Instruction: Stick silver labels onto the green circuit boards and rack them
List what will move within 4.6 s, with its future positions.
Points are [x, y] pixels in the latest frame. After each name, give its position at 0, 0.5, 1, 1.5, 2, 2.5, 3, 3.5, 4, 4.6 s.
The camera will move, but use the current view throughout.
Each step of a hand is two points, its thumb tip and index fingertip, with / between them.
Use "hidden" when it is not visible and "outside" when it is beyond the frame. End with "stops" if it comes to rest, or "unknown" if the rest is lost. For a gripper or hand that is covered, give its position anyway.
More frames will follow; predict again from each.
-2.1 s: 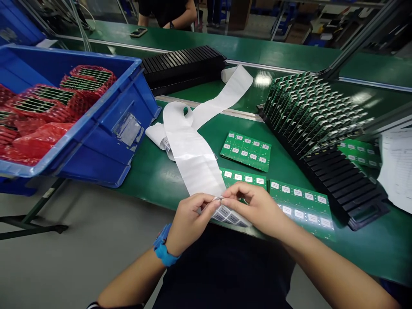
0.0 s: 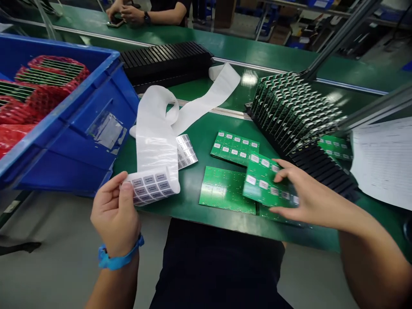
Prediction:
long white backing strip of silver labels: [156, 137] [163, 141] [169, 148] [168, 149] [148, 141] [146, 143] [153, 146] [160, 152] [158, 147] [161, 145]
green circuit board: [272, 183] [278, 186] [237, 148] stops
green circuit board: [283, 209] [280, 193] hidden hidden hidden hidden hidden hidden hidden hidden
left hand: [132, 182]/[123, 174] [177, 195]/[167, 181] [198, 197]/[197, 193] [197, 196]/[198, 203] [139, 187]/[142, 184] [137, 189]/[143, 189] [157, 195]/[165, 203] [190, 203]/[187, 220] [171, 195]/[178, 198] [188, 202]/[182, 185]
right hand: [271, 211]/[274, 189] [275, 209]/[271, 179] [219, 182]/[217, 167] [211, 203]/[206, 190] [209, 189]/[211, 196] [207, 189]/[209, 191] [219, 190]/[214, 182] [212, 196]/[209, 191] [230, 191]/[233, 197] [238, 193]/[236, 186]

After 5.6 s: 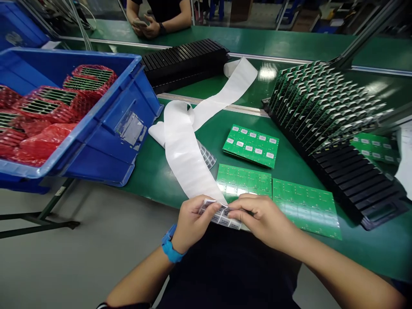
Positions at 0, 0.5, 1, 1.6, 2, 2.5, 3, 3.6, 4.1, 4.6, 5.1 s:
long white backing strip of silver labels: [182, 148] [181, 144] [184, 144] [188, 145] stops
left hand: [217, 204]/[217, 212] [217, 201]/[219, 207] [215, 199]/[222, 201] [232, 207]/[232, 224] [251, 216]/[255, 228] [235, 210]/[229, 228] [235, 207]/[230, 224] [234, 206]/[229, 224] [231, 206]/[235, 195] [248, 214]/[245, 197] [247, 212]/[247, 216]
right hand: [230, 212]/[224, 214] [262, 193]/[264, 200] [268, 197]/[269, 203] [283, 204]/[277, 198] [279, 213]/[274, 205] [300, 202]/[301, 209] [295, 207]/[297, 215] [314, 210]/[305, 204] [292, 216]/[285, 201] [276, 225]/[274, 207] [266, 225]/[258, 205]

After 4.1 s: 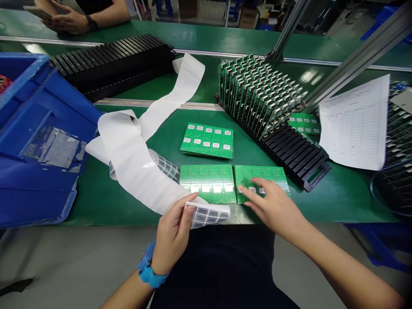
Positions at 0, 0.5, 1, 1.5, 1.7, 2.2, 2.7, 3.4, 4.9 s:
left hand: [190, 208]/[195, 196] [209, 211]/[204, 195] [206, 210]/[208, 213] [208, 207]/[203, 218] [207, 207]/[202, 218] [201, 206]/[201, 210] [203, 206]/[202, 210] [204, 206]/[207, 207] [205, 208]/[214, 206]
right hand: [251, 200]/[244, 188] [233, 214]/[229, 198] [223, 218]/[214, 200] [236, 227]/[223, 223] [243, 230]/[232, 233] [283, 187]/[288, 193] [276, 189]/[279, 192] [288, 188]/[285, 187] [280, 166]/[281, 172]

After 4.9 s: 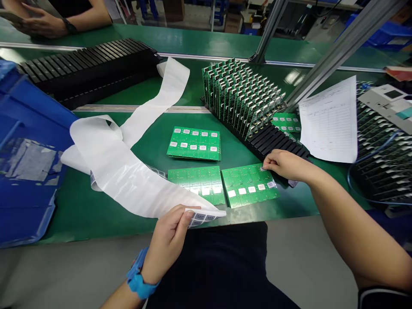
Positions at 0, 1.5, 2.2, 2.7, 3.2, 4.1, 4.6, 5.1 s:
long white backing strip of silver labels: [113, 160] [102, 163] [100, 162] stops
left hand: [191, 212]/[201, 209] [187, 209]/[192, 208] [189, 211]/[192, 210] [190, 210]/[192, 215] [189, 212]/[192, 210] [174, 208]/[181, 205] stops
right hand: [265, 165]/[266, 170] [199, 211]/[201, 213] [204, 210]/[201, 209] [213, 218]/[204, 220] [217, 204]/[210, 196] [247, 170]/[245, 163] [251, 173]/[250, 173] [247, 171]/[247, 169]

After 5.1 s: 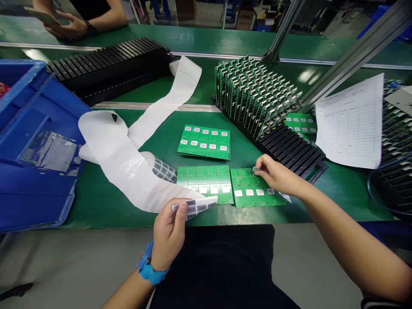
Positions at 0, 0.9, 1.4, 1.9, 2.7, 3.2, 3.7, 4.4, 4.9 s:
long white backing strip of silver labels: [118, 154] [118, 157] [116, 159] [117, 159] [111, 158] [110, 158] [111, 160] [106, 159] [104, 158]
left hand: [184, 205]/[189, 204] [194, 209]/[205, 206] [197, 206]/[204, 206] [194, 208]/[194, 217] [174, 204]/[168, 194] [178, 205]/[175, 198] [183, 204]/[185, 200] [178, 204]/[183, 203] [165, 202]/[168, 203]
right hand: [257, 171]/[258, 170] [245, 173]/[248, 177] [236, 175]/[235, 168] [223, 176]/[226, 180] [233, 169]/[229, 162] [223, 169]/[218, 166] [197, 200]/[196, 196] [193, 202]/[188, 202] [214, 166]/[215, 172]

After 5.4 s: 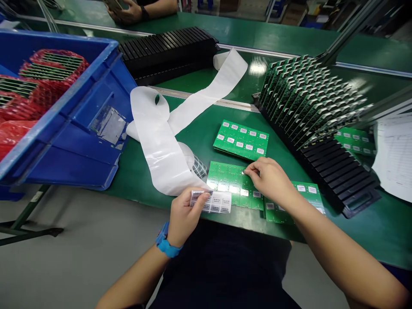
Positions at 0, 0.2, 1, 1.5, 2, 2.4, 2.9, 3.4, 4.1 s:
left hand: [205, 194]/[207, 195] [211, 197]/[213, 194] [212, 198]/[214, 195] [206, 192]/[213, 191] [207, 193]/[212, 200] [211, 198]/[216, 191] stops
right hand: [248, 170]/[247, 175] [251, 168]/[249, 164] [239, 167]/[232, 162] [246, 174]/[235, 170] [212, 192]/[210, 195] [231, 164]/[233, 170] [231, 164]/[230, 169] [228, 163]/[223, 154] [220, 160]/[213, 154]

